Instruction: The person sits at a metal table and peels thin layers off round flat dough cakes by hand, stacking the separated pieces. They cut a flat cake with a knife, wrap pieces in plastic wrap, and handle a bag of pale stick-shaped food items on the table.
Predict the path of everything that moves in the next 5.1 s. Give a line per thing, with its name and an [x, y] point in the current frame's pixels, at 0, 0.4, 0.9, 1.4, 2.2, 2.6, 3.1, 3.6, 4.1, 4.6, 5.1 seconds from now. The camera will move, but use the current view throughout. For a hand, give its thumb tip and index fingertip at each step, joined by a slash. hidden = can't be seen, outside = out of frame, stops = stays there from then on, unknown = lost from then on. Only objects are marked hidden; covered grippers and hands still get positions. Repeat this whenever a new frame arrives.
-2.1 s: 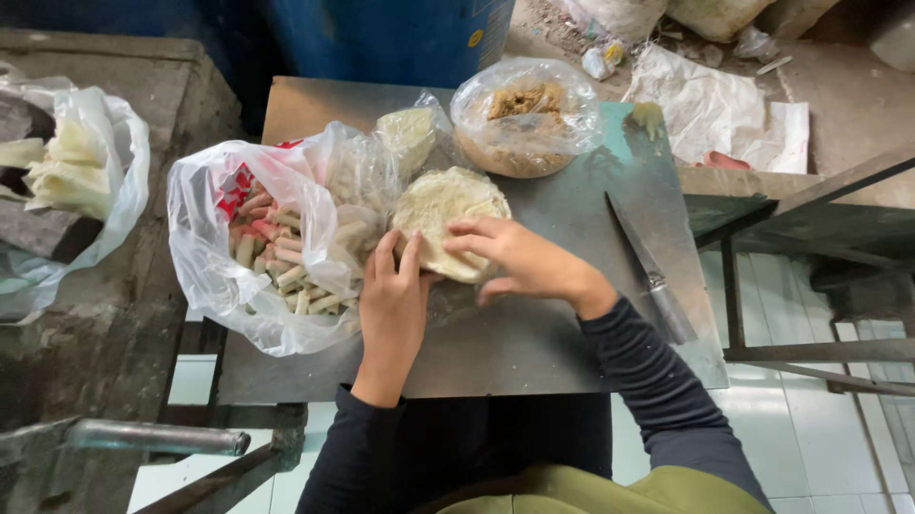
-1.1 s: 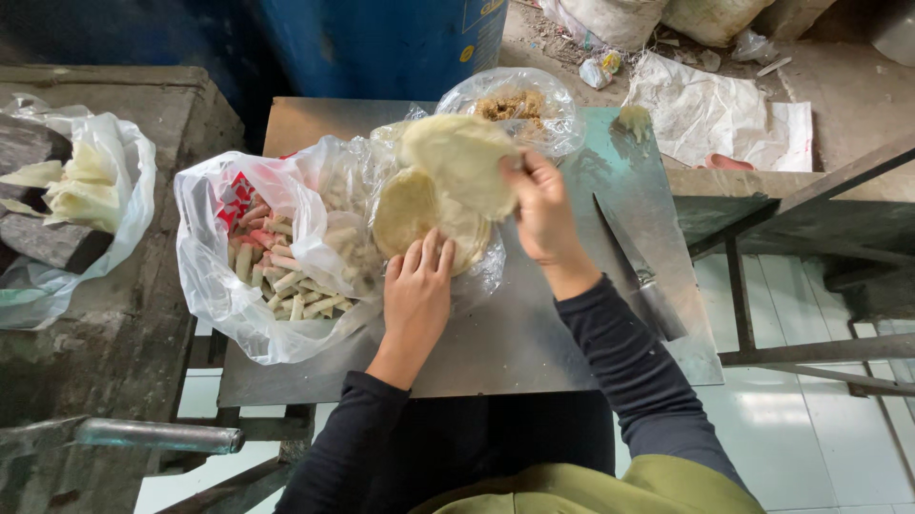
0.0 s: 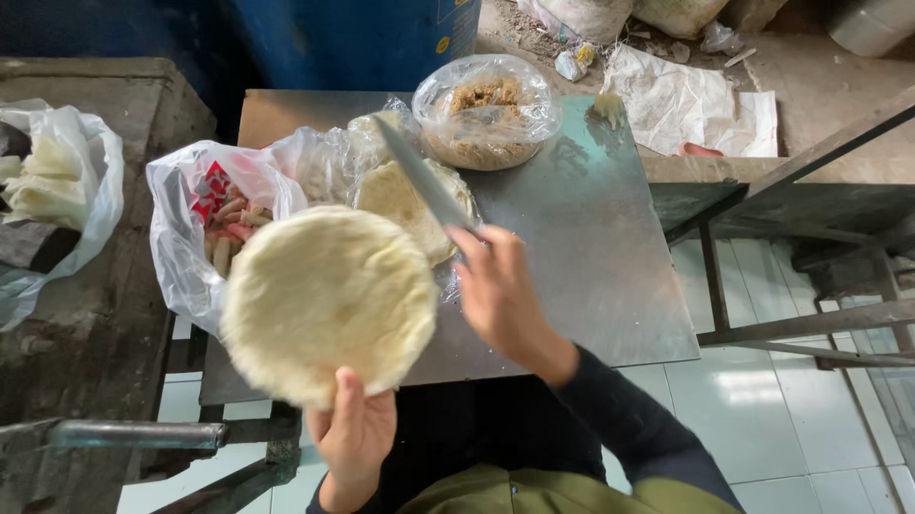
small stack of round dough sheets: [329, 304] [430, 283] [511, 283] [515, 288] [500, 286] [500, 294] [512, 291] [518, 303] [521, 302] [511, 317] [508, 321]
kitchen knife with gray handle: [440, 200] [419, 171] stops
thin round dough sheet: hidden hidden hidden hidden hidden hidden hidden hidden hidden [544, 293] [512, 296]
left hand: [349, 379]/[323, 338] [380, 322]/[408, 284] [486, 330]/[492, 282] [508, 345]/[502, 293] [501, 338]/[490, 301] [509, 342]/[485, 299] [493, 327]/[506, 294] [514, 345]/[511, 305] [500, 324]/[506, 299] [486, 330]/[506, 303] [479, 318]/[501, 305]
right hand: [469, 272]/[467, 238] [477, 195]/[470, 175] [519, 347]/[520, 323] [525, 360]/[523, 331] [519, 316]/[528, 298] [515, 320]/[504, 307] [504, 326]/[506, 299] [523, 309]/[524, 295] [507, 322]/[500, 297] [544, 296]/[544, 289] [503, 331]/[513, 312]

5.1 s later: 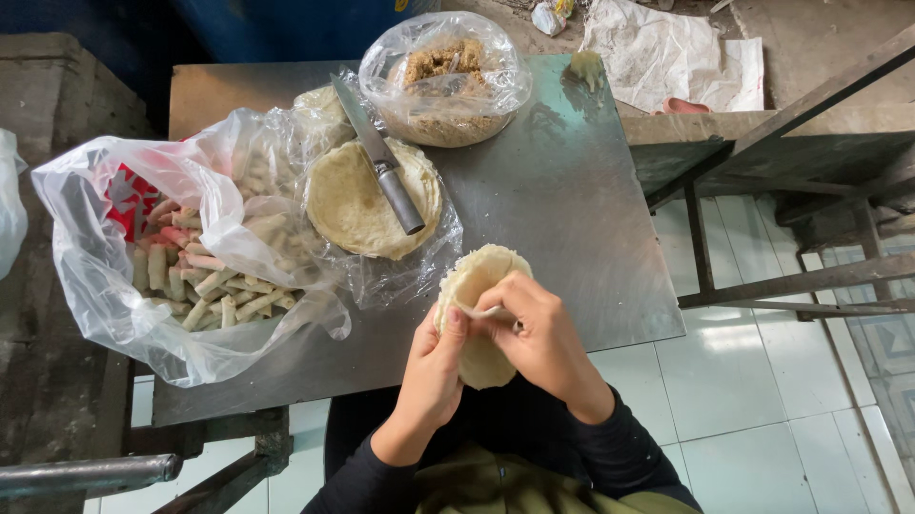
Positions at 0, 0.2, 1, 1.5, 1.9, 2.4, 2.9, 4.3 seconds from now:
small stack of round dough sheets: [483, 311] [474, 319] [393, 331] [429, 314] [480, 285] [483, 276] [594, 279] [724, 314]
thin round dough sheet: [483, 290] [499, 293] [593, 179] [554, 263] [554, 263] [554, 263] hidden hidden
thin round dough sheet: hidden hidden hidden hidden hidden [456, 280] [516, 275] [558, 269]
left hand: [453, 309]/[477, 292] [436, 315]/[457, 288] [320, 351]/[352, 316] [365, 323]/[394, 292] [384, 283]/[463, 257] [440, 294]/[466, 268] [469, 270]/[508, 258] [530, 257]/[538, 214]
right hand: [478, 323]/[487, 302] [508, 272]/[509, 276] [573, 213]/[566, 210] [552, 303]/[540, 263] [503, 364]/[500, 337] [508, 316]/[514, 277] [619, 277]/[613, 254] [777, 323]/[782, 296]

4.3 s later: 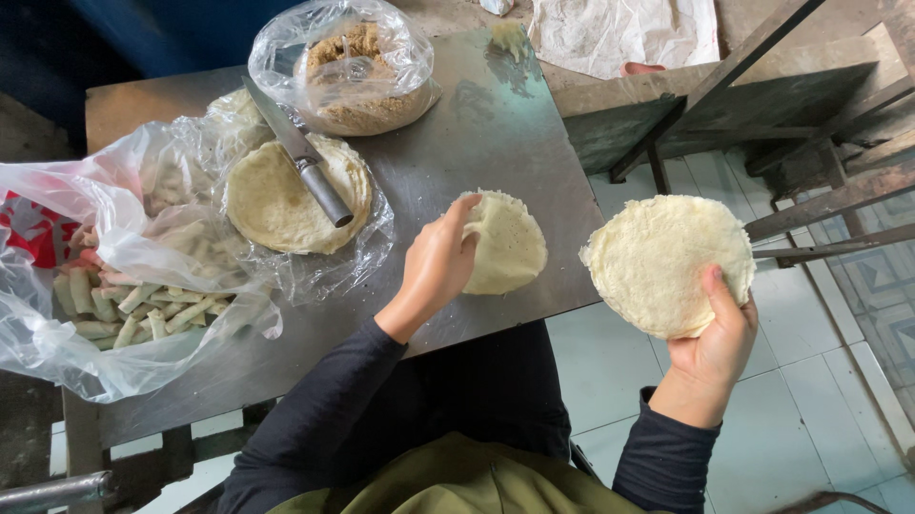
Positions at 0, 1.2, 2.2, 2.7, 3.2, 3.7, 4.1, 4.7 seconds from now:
small stack of round dough sheets: [668, 266] [601, 263] [402, 272] [389, 269] [392, 267] [401, 277] stops
thin round dough sheet: [499, 243] [481, 237] stops
left hand: [474, 235]/[474, 191] [511, 280]/[507, 238] [382, 304]/[385, 290] [404, 322]/[399, 323] [421, 325]/[410, 312] [406, 319]/[407, 310] [407, 321]/[404, 316] [408, 323]/[401, 319]
right hand: [715, 267]/[722, 240] [634, 263]/[646, 237] [411, 331]/[415, 296] [413, 322]/[418, 296] [432, 323]/[428, 307] [444, 315]/[437, 305] [440, 324]/[434, 311] [439, 326]/[435, 318]

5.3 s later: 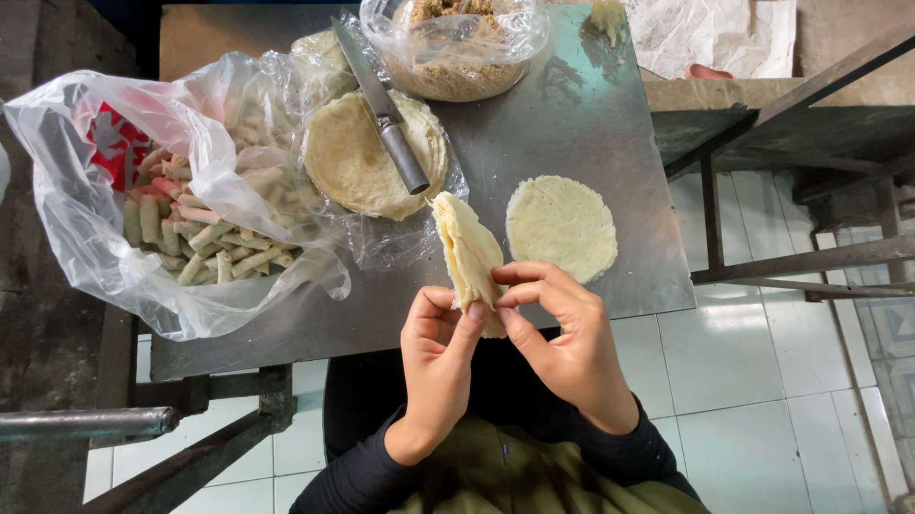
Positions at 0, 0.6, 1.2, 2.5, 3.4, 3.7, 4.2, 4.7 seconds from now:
small stack of round dough sheets: [469, 260] [482, 264] [486, 271] [481, 283] [471, 283] [415, 270] [400, 267] [420, 264]
thin round dough sheet: hidden hidden [505, 281] [527, 279] [546, 251] [625, 204] [565, 221] [557, 224]
left hand: [475, 308]/[467, 302] [482, 310]/[469, 282] [474, 306]/[467, 283] [470, 304]/[467, 267] [423, 280]/[456, 261] [353, 276]/[388, 251] [340, 281]/[368, 256] [363, 274]/[391, 249]
right hand: [503, 314]/[503, 305] [501, 310]/[497, 309] [506, 274]/[510, 269] [541, 237]/[528, 246] [595, 195]/[578, 217] [668, 157]/[659, 164] [536, 254]/[539, 243] [515, 270]/[524, 251]

